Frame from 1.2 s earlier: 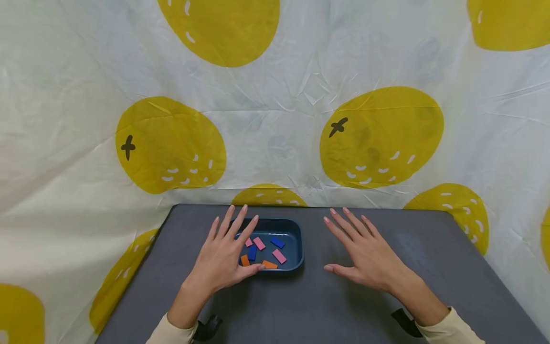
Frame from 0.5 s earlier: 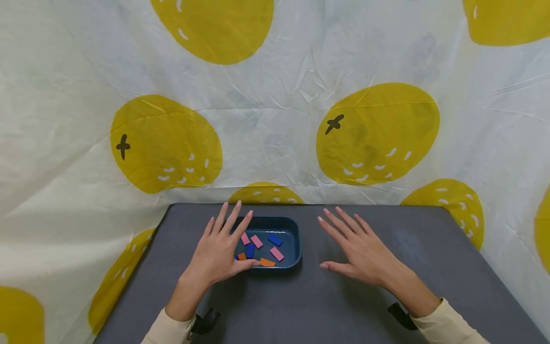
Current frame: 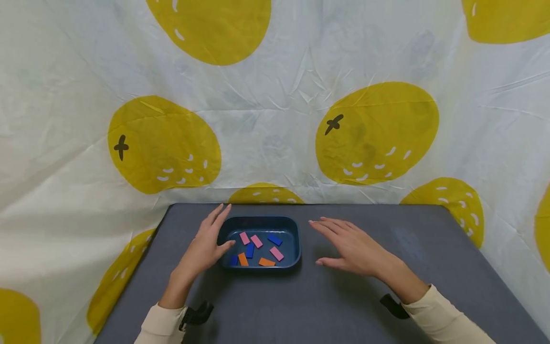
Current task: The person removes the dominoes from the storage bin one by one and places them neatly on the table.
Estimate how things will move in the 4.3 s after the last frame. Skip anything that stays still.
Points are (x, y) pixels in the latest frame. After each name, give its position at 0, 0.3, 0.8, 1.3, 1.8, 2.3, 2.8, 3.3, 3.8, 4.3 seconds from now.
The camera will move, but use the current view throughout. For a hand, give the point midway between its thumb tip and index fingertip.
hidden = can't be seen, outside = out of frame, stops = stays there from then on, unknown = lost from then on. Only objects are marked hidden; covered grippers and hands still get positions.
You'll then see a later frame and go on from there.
left hand: (237, 225) (229, 227) (220, 236) stops
right hand: (319, 245) (313, 247) (299, 246) (290, 247) (283, 250) (280, 252) (280, 257) (280, 259) (279, 256) (282, 249)

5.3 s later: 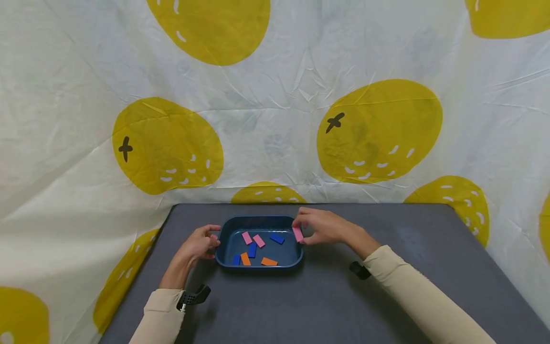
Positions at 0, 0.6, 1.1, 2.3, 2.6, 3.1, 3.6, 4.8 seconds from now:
pink domino: (298, 234) (310, 234) (312, 240) (310, 247) stops
right hand: (303, 237) (315, 237) (317, 242) (315, 250) (316, 245) (309, 233) (295, 230) (270, 239)

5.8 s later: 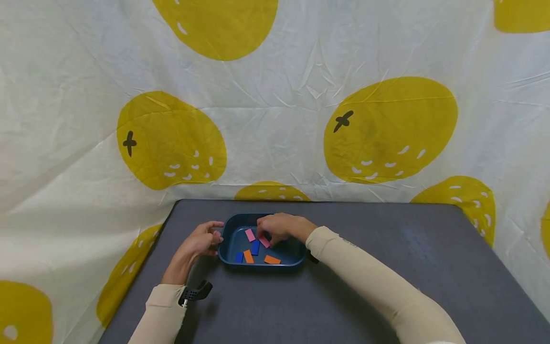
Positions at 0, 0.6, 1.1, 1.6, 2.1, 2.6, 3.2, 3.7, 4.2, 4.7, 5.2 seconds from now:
pink domino: (265, 242) (266, 245) (270, 242) (277, 237) (285, 234) (293, 230) (306, 231) (317, 236) (324, 242) stops
right hand: (269, 246) (271, 247) (275, 245) (282, 240) (290, 237) (299, 234) (312, 234) (323, 239) (329, 244) (331, 247) (330, 248)

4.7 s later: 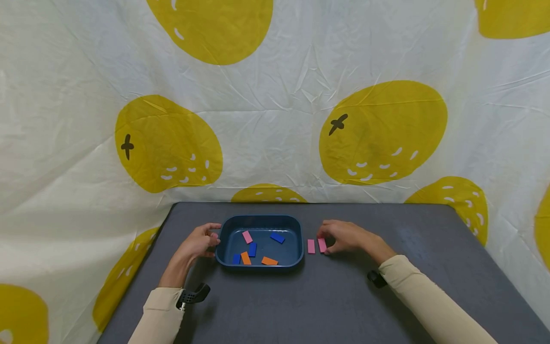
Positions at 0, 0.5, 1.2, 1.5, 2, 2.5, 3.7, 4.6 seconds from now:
right hand: (327, 248) (327, 249) (327, 249) (328, 248) (324, 243) (313, 236) (288, 236) (282, 240)

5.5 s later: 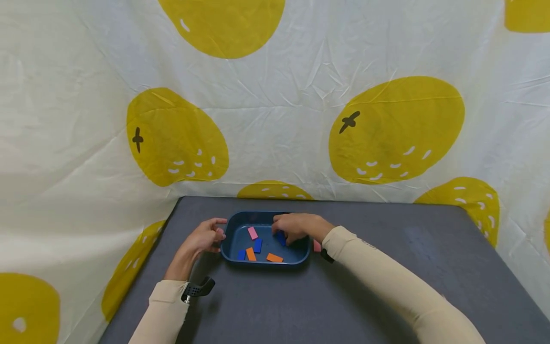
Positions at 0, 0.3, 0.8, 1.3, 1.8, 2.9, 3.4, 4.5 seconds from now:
blue domino: (282, 238) (282, 238) (285, 239) (291, 237) (297, 232) (321, 234) (331, 238) (338, 247)
right hand: (285, 242) (287, 242) (289, 242) (294, 240) (300, 235) (326, 236) (336, 242) (343, 249)

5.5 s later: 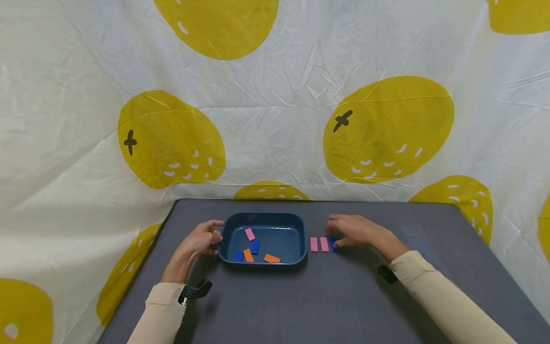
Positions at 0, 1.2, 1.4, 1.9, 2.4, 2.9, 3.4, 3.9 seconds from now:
right hand: (336, 242) (306, 238) (299, 242) (288, 251) (281, 260) (277, 263) (277, 259) (280, 259)

